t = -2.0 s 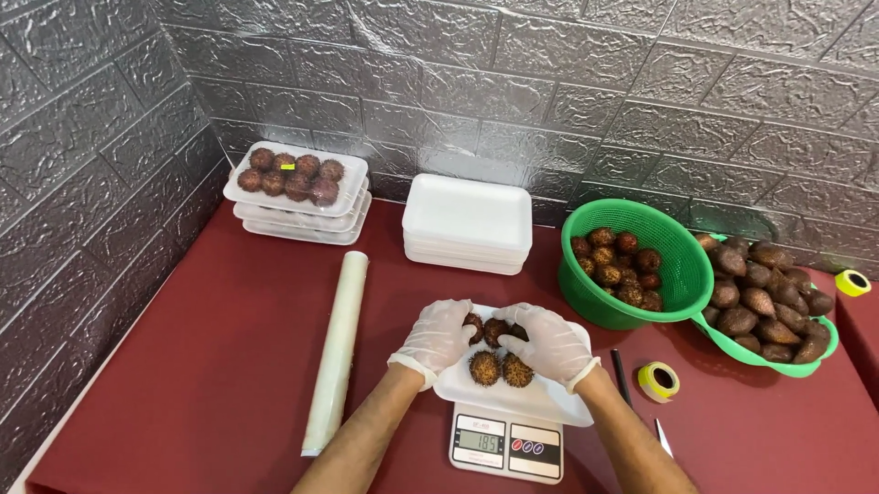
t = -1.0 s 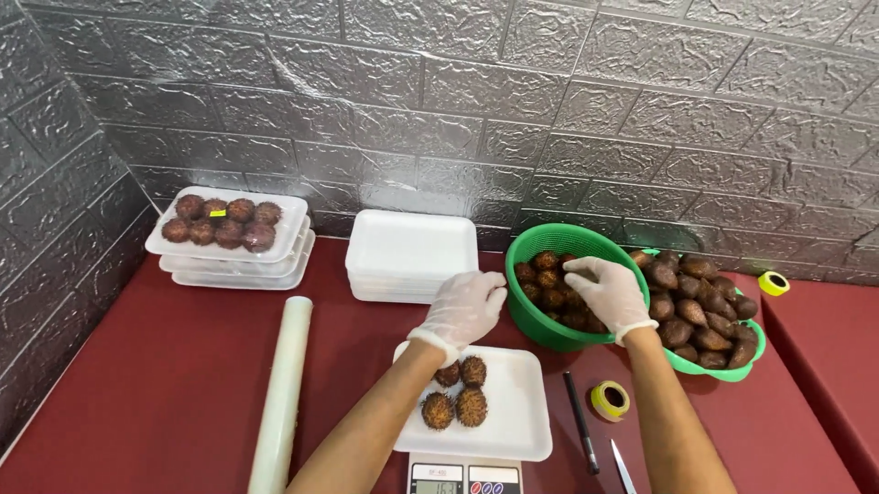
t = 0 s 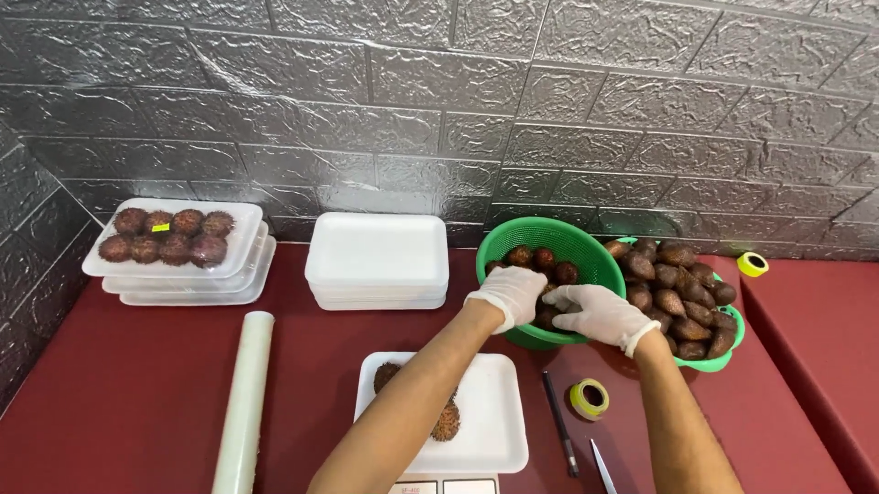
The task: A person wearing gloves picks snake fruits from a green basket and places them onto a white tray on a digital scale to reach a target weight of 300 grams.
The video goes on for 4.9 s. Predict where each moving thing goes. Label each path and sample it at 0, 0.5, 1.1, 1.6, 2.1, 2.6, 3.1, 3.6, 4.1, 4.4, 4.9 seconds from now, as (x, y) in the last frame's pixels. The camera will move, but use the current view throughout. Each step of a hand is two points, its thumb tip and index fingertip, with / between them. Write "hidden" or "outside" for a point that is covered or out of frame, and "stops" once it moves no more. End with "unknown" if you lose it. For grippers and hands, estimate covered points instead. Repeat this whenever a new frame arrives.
golden-brown spiky snake fruit: hidden hidden hidden (566, 291) (476, 318) (368, 413) (377, 424) (381, 426) (379, 428) (382, 425) (386, 425)
left hand: (524, 303)/(538, 295) (519, 287)/(534, 257) (522, 294)/(543, 285) (536, 285)/(556, 273) (471, 333)/(483, 293) (361, 426)/(368, 385) (369, 438)/(374, 404) (372, 438)/(377, 404) (380, 442)/(373, 404) (388, 447)/(375, 403) (393, 443)/(380, 403)
right hand: (551, 322)/(548, 302) (553, 295)/(549, 282) (565, 324)/(543, 290) (573, 288)/(563, 271) (490, 324)/(487, 289) (399, 459)/(391, 411) (399, 450)/(398, 411) (403, 446)/(395, 412) (419, 446)/(415, 408) (426, 438)/(416, 406) (442, 440)/(425, 403)

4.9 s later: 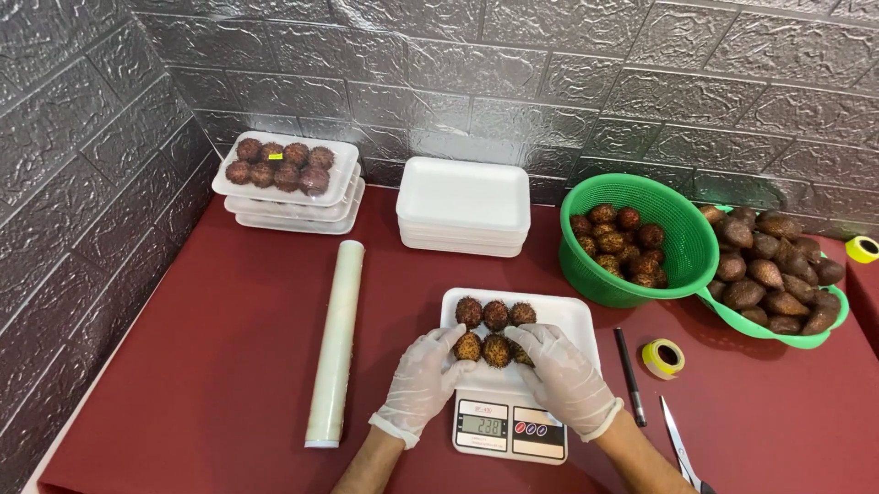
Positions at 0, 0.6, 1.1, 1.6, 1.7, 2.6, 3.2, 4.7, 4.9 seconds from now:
round brown spiky snake fruit: hidden hidden hidden hidden hidden hidden (635, 221) (549, 312) (550, 314)
left hand: (473, 362)/(461, 328) (474, 327)/(459, 296) (598, 246)/(603, 226) (612, 236)/(626, 234) (615, 241)/(624, 241) (610, 228)/(622, 219) (614, 219)/(633, 199) (542, 312)/(549, 293) (539, 311)/(546, 295)
right hand: (520, 365)/(508, 329) (592, 317)/(592, 289) (669, 243)/(671, 227) (628, 258)/(634, 239) (627, 257)/(629, 241) (633, 247)/(629, 232) (646, 225)/(642, 211) (543, 337)/(544, 294) (548, 340)/(545, 296)

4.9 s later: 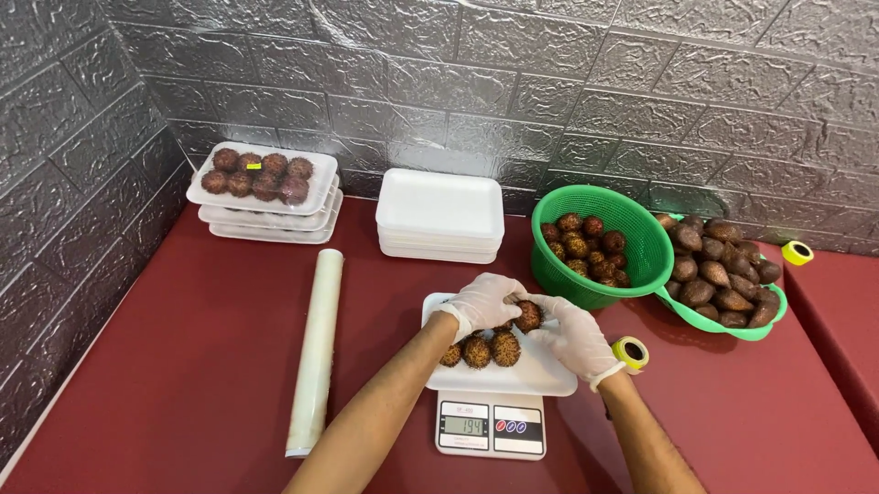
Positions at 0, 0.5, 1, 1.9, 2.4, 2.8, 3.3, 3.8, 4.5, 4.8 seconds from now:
small golden-brown snake fruit: hidden hidden hidden hidden hidden (580, 239) (598, 237) (573, 291) (539, 350) (537, 354)
left hand: (518, 312)/(524, 296) (512, 314)/(522, 298) (533, 291)/(539, 282) (593, 234)/(600, 227) (574, 223)/(586, 220) (576, 225)/(585, 222) (600, 235)/(600, 216) (574, 293)/(570, 268) (528, 351)/(530, 342) (531, 363)/(523, 348)
right hand: (527, 339)/(523, 297) (532, 342)/(526, 301) (544, 316)/(547, 286) (630, 240)/(629, 226) (607, 245)/(603, 228) (581, 248)/(577, 228) (616, 233)/(607, 216) (589, 288)/(578, 272) (548, 372)/(547, 342) (545, 375)/(543, 345)

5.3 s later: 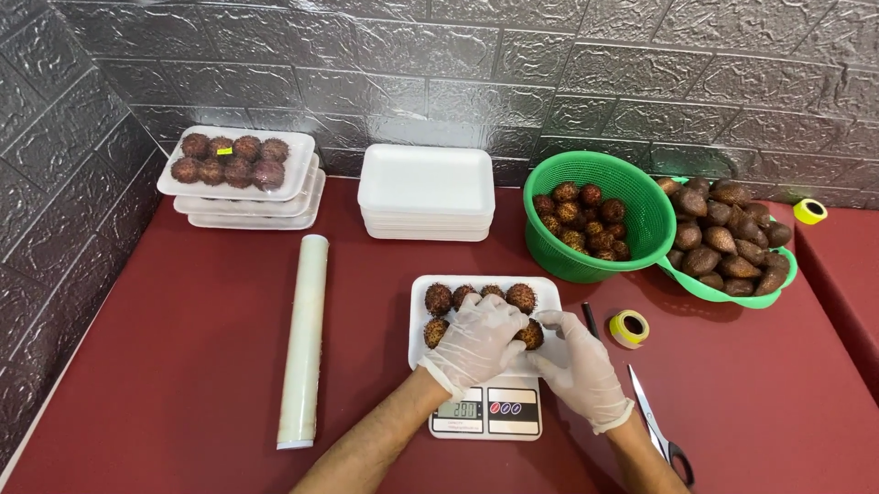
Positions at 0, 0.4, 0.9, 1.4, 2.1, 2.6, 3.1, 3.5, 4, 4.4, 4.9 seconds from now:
dark brown spiky snake fruit: hidden hidden hidden hidden (557, 215) (581, 201) (582, 210) (573, 264) (556, 311) stops
left hand: (523, 345)/(519, 329) (529, 309)/(523, 308) (518, 291)/(519, 281) (538, 244)/(542, 236) (544, 205)/(545, 207) (555, 201)/(564, 191) (570, 216)/(568, 197) (564, 279)/(559, 254) (543, 311)/(542, 294) (534, 320)/(539, 308) (519, 308)/(527, 282)
right hand: (532, 357)/(538, 321) (566, 321)/(573, 296) (578, 307)/(583, 283) (618, 236)/(615, 220) (553, 225)/(554, 207) (593, 201)/(585, 184) (601, 200)/(586, 194) (560, 282)/(564, 240) (558, 331)/(553, 289) (551, 332)/(552, 291) (560, 326)/(567, 286)

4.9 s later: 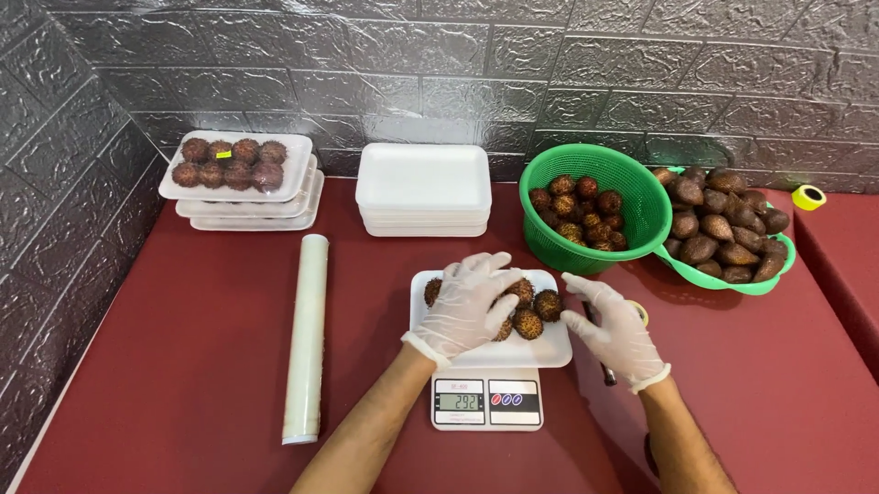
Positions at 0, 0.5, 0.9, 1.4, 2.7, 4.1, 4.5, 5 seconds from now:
left hand: (517, 301)/(525, 275) (456, 290)/(463, 266) (453, 287)/(459, 264) (451, 286)/(457, 263) (440, 282)/(445, 260) (577, 205)/(579, 204) (585, 228)/(578, 228) (603, 230)/(591, 204)
right hand: (559, 318)/(565, 279) (577, 297)/(574, 272) (586, 295)/(582, 271) (576, 294)/(573, 273) (558, 301)/(560, 271) (613, 214)/(607, 202) (624, 200)/(608, 180) (620, 206)/(608, 174)

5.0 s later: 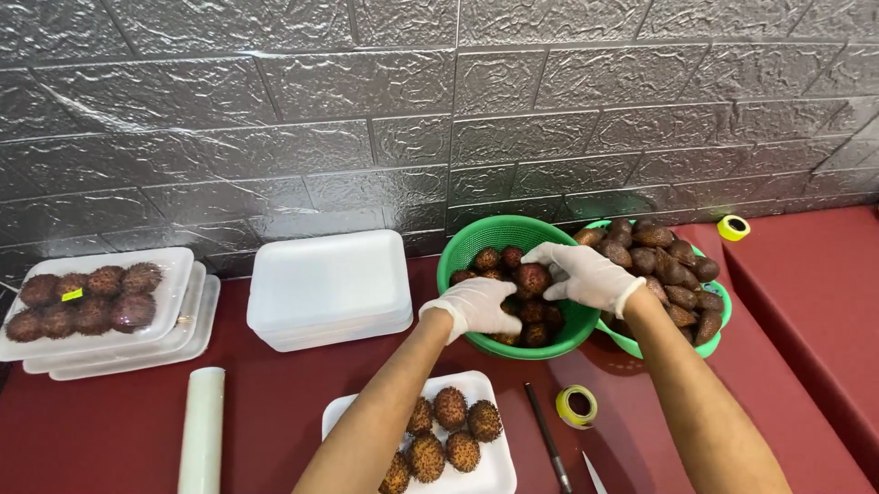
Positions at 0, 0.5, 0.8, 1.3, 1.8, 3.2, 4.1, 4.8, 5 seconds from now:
reddish snake fruit: (532, 279) (506, 315) (482, 372) (473, 406) (455, 403) (410, 407) (407, 429) stops
small brown snake fruit: (419, 414) (419, 414) (419, 414) (419, 414) (416, 415) (390, 381) (398, 386) (449, 345) (509, 301)
left hand: (527, 331)/(515, 290) (506, 315)/(500, 282) (482, 364)/(469, 333) (385, 415)/(392, 401) (407, 445)/(411, 404) (383, 415)/(379, 376) (390, 420)/(385, 379) (432, 376)/(418, 340) (425, 382)/(426, 361)
right hand: (543, 295)/(526, 258) (508, 360)/(501, 284) (471, 408)/(467, 335) (464, 434)/(469, 376) (450, 432)/(455, 371) (421, 435)/(415, 385) (419, 442)/(402, 390) (446, 385)/(430, 336) (508, 333)/(501, 294)

